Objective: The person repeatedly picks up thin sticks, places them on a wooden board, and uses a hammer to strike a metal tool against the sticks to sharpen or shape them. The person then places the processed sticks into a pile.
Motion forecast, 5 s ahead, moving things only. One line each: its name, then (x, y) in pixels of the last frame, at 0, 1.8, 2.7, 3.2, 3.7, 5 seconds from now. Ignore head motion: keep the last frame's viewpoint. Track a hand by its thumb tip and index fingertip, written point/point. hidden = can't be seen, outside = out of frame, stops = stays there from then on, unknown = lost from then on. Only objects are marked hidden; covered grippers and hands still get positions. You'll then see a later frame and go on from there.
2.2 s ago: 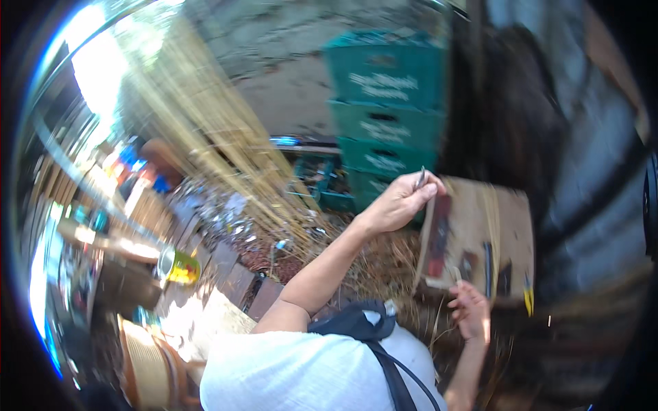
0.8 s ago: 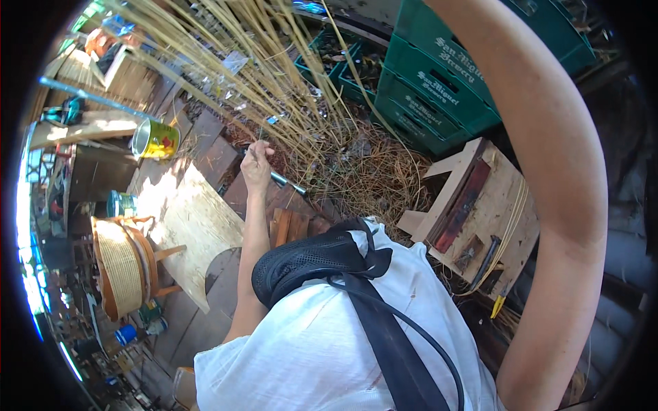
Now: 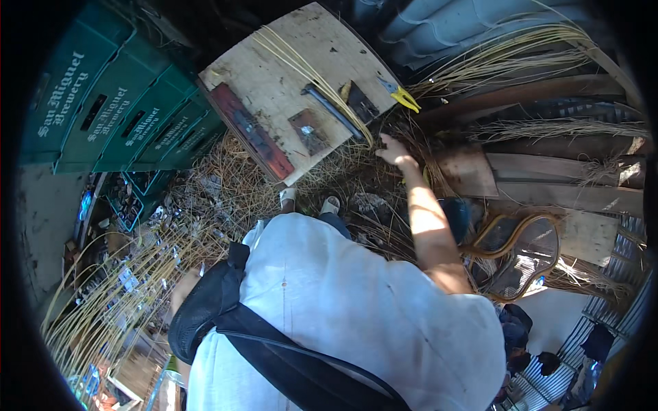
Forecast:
small metal knife: hidden (314, 145) (280, 104) hidden hidden hidden
long thin rattan strip: hidden (327, 147) (279, 76) (286, 97) (290, 103) (332, 176)
small bunch of rattan strips: (319, 80) (335, 84) (333, 78) stops
left hand: (210, 259)/(209, 269) (336, 149)/(336, 153) (300, 107)/(288, 117) (302, 137)/(293, 139) (301, 148)/(295, 145) (301, 142)/(294, 140)
right hand: (376, 151)/(381, 134) (379, 142)/(377, 133) (316, 137)/(320, 137) (319, 151)/(322, 152) (320, 149)/(321, 149) (377, 246)/(376, 244)

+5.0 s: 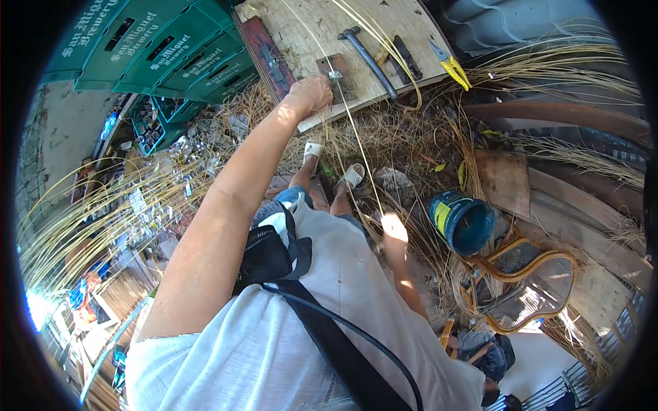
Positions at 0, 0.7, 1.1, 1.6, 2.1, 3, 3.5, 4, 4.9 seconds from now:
long thin rattan strip: (356, 136) (351, 128) (344, 106) (353, 132) (334, 68) (420, 151) hidden (35, 167) hidden
left hand: (326, 90)/(320, 87) (323, 91)/(318, 87) (325, 92)/(320, 87) (325, 93)/(317, 86) (325, 89)/(317, 85) (227, 94)/(232, 90) unknown
right hand: (386, 225)/(387, 222) (368, 174)/(368, 169) (376, 200)/(383, 190) (399, 263)/(398, 259) (344, 101)/(343, 108) (420, 169)/(415, 161) unknown

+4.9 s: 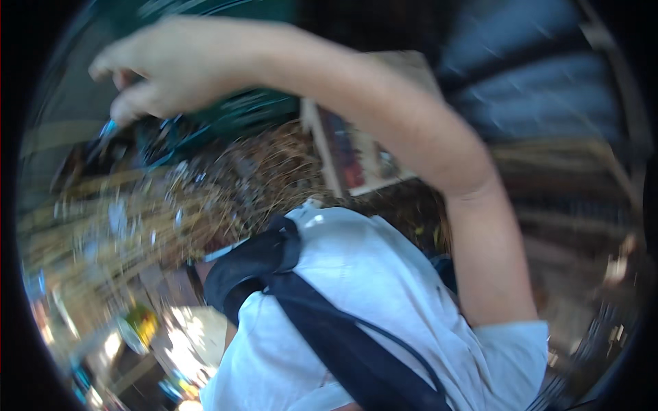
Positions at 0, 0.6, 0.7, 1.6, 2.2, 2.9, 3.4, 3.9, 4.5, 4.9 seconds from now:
small metal knife: hidden (295, 163) (343, 156) (402, 170) (387, 186) (357, 167) (372, 143) (378, 133) hidden hidden
long thin rattan strip: hidden hidden hidden (411, 148) (398, 166) (373, 139) (399, 179) (389, 152) (386, 172) (383, 170)
small bunch of rattan strips: (414, 124) (408, 121) (414, 127) (407, 138) (419, 132) stops
left hand: (237, 239)/(241, 243) (311, 175)/(302, 182) (359, 172)/(350, 176) (419, 176)/(417, 174) (402, 199)/(398, 201) (364, 180)/(363, 183) (385, 149)/(380, 156) (393, 142)/(384, 145) (370, 167)/(364, 162) (369, 170)/(362, 164)
right hand: (122, 123)/(113, 72) (428, 191)/(428, 190) (436, 193)/(435, 191) (418, 204)/(421, 192) (414, 181)/(409, 175) (383, 162)/(387, 161) (422, 207)/(425, 208) (392, 165)/(392, 166) (386, 189)/(389, 191) (386, 186)/(385, 187)

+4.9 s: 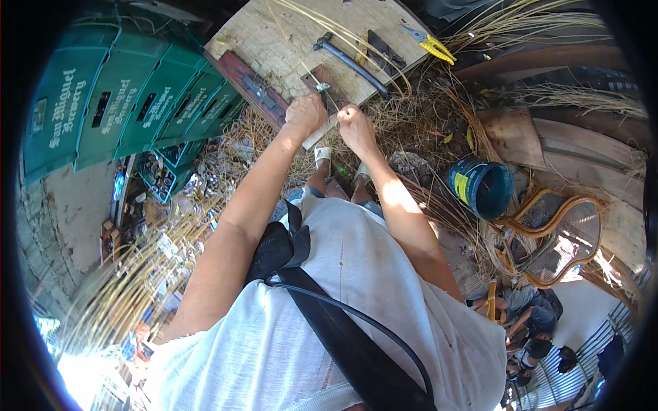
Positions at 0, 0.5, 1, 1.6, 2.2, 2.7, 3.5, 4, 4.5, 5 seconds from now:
long thin rattan strip: (329, 99) (362, 145) (328, 95) (344, 115) (363, 142) (336, 102) (469, 169) (379, 193) (380, 141) (288, 51)
left hand: (318, 106)/(311, 103) (319, 104)/(312, 101) (319, 102)/(311, 96) (322, 104)/(313, 99) (321, 105)/(312, 101) (317, 101)/(310, 97) (336, 180)/(335, 182) (350, 199)/(343, 188) unknown
right hand: (342, 114)/(344, 114) (417, 231)/(416, 230) (341, 106)/(342, 109) (392, 192)/(397, 177) (433, 257)/(432, 258) (352, 123)/(352, 123) (583, 173)/(582, 177) (409, 204)/(405, 203) (436, 201)/(435, 202) (328, 84)/(330, 84)

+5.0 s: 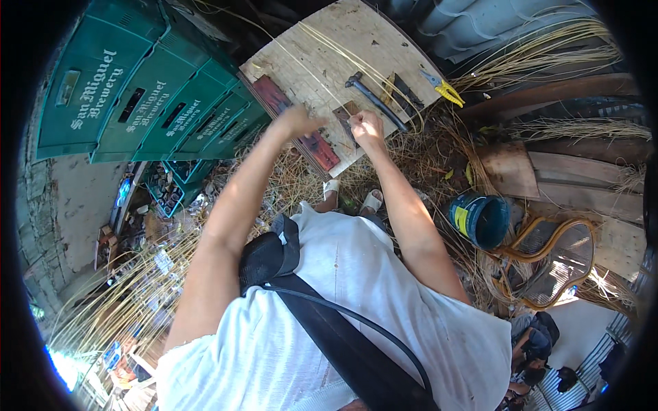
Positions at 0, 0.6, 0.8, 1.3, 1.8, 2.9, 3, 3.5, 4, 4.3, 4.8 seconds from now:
small metal knife: hidden hidden hidden hidden hidden (339, 104) (338, 103) (335, 133) (336, 126) (349, 123) (383, 120)
long thin rattan strip: (321, 84) (339, 108) (340, 110) (374, 179) (356, 133) hidden hidden (617, 85) hidden hidden hidden
small bunch of rattan strips: (362, 65) (362, 65) (362, 65) (362, 65) (362, 65) (362, 65) (362, 65) (362, 65) (362, 65) (370, 83) (379, 79)
left hand: (324, 115)/(304, 127) (345, 138)/(337, 136) (344, 140)/(337, 136) (342, 137)/(334, 132) (340, 136)/(331, 130) (343, 108)/(336, 116) (342, 109)/(337, 118) (342, 136)/(343, 145) (350, 127)/(347, 138) (365, 127)/(363, 135) (400, 122)/(396, 129)
right hand: (355, 119)/(356, 120) (364, 143)/(366, 143) (365, 146)/(367, 145) (444, 304)/(445, 301) (367, 141)/(368, 142) (613, 254)/(612, 250) (646, 231)/(646, 227) unknown

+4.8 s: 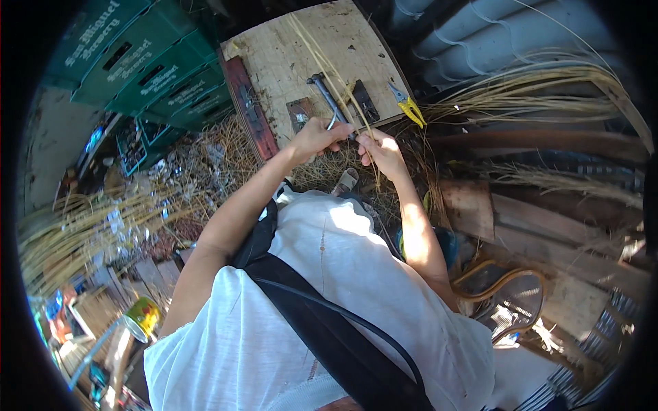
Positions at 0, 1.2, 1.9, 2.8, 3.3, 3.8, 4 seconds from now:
small metal knife: (331, 122) (280, 97) hidden hidden hidden hidden hidden
long thin rattan strip: (341, 105) (291, 73) (295, 92) (304, 117) (333, 189) (313, 152) (338, 188)
left hand: (347, 127)/(343, 134) (288, 102)/(277, 106) (294, 136)/(290, 133) stops
right hand: (362, 138)/(358, 144) (309, 128)/(312, 131) (310, 143)/(315, 146) (312, 144)/(314, 144) (374, 337)/(377, 338) (323, 183)/(325, 183) (381, 302)/(382, 302)

